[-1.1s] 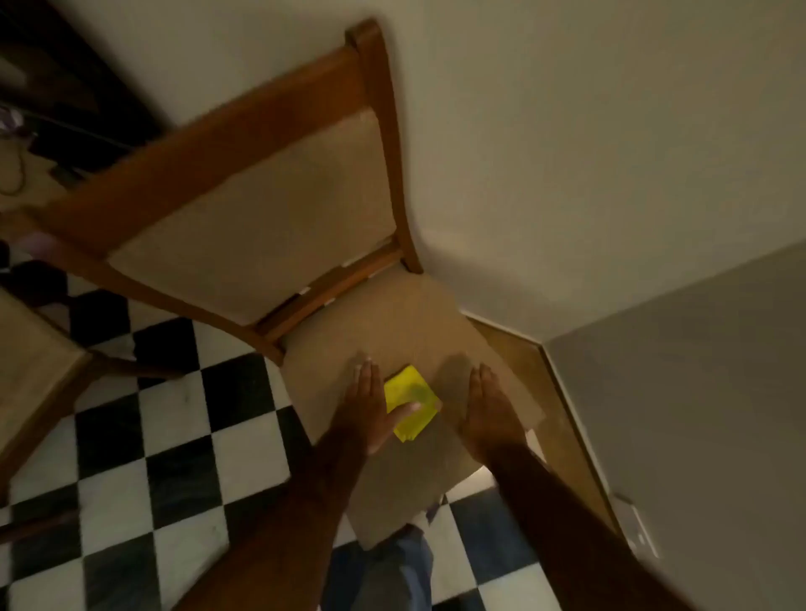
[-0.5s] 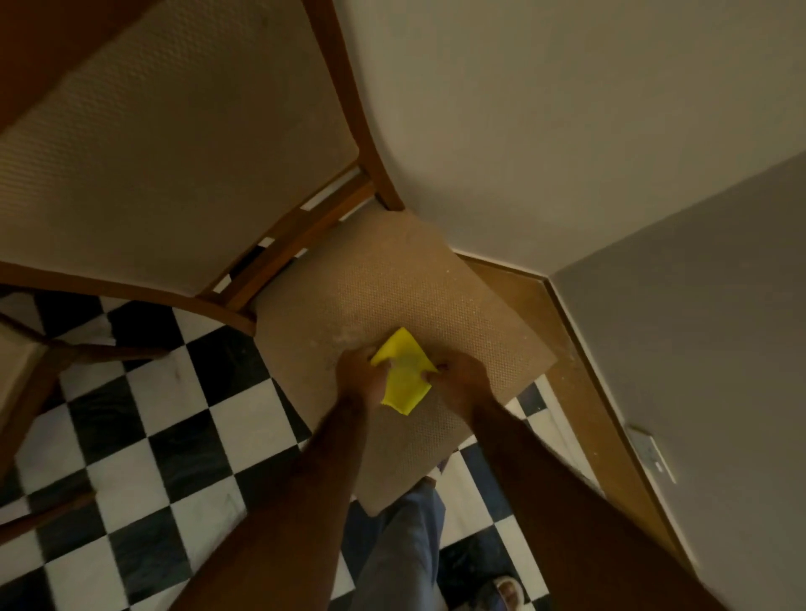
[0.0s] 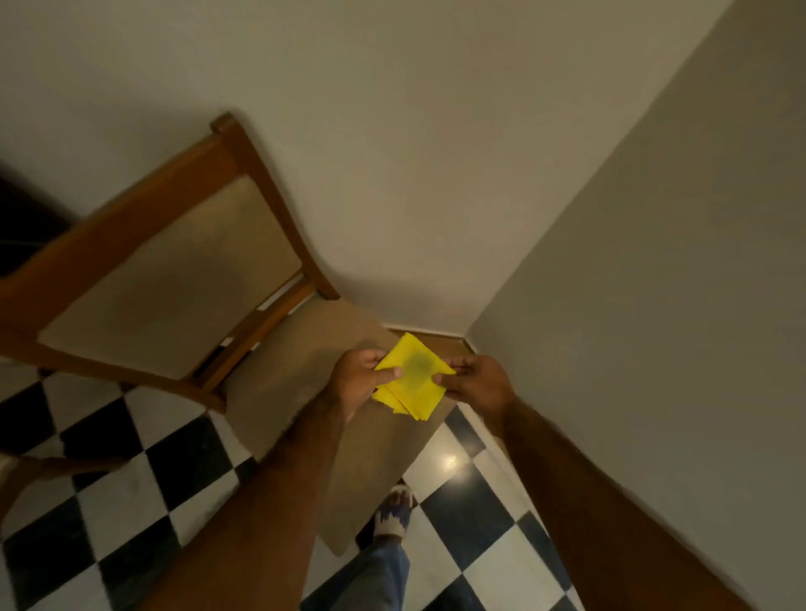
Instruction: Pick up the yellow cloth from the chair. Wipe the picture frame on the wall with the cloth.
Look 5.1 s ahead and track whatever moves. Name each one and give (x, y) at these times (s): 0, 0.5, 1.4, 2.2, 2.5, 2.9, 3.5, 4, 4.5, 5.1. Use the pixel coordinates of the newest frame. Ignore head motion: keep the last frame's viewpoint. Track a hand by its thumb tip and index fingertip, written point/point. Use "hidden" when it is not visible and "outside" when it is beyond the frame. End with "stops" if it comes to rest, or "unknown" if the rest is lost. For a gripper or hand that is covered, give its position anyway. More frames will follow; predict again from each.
folded yellow cloth: (412, 375) outside hidden hidden hidden hidden hidden hidden hidden hidden
left hand: (404, 375)/(401, 365) (756, 189)/(721, 170) unknown
right hand: (442, 380)/(444, 367) outside unknown

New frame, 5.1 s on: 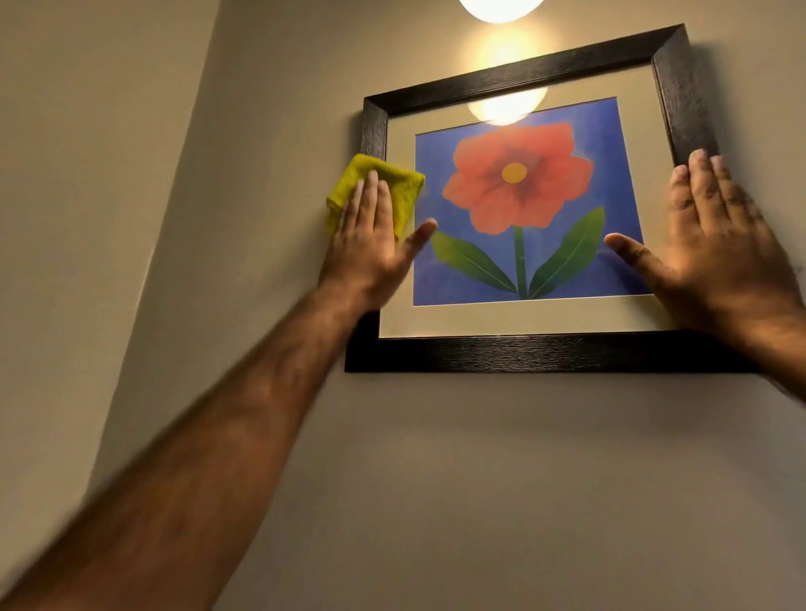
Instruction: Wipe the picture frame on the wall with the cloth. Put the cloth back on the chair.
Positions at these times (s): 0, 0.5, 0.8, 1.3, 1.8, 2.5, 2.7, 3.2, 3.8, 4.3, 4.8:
folded yellow cloth: (375, 199) (363, 248) (354, 353) (365, 175) (357, 286) (356, 318) (356, 319) (356, 322) (115, 458) outside hidden
left hand: (428, 224)/(377, 184) (415, 289)/(366, 241) (411, 419)/(358, 343) (420, 197)/(363, 161) (415, 335)/(361, 271) (364, 293)/(345, 258) (365, 291)/(343, 276) (358, 290)/(331, 286) (82, 425)/(95, 420) outside unknown
right hand: (618, 236)/(694, 165) (621, 233)/(694, 163) (621, 233)/(696, 166) (619, 235)/(697, 164) (619, 234)/(697, 164) (619, 234)/(695, 165) (621, 234)/(695, 166) (497, 321)/(503, 274) (161, 477)/(168, 482) outside unknown

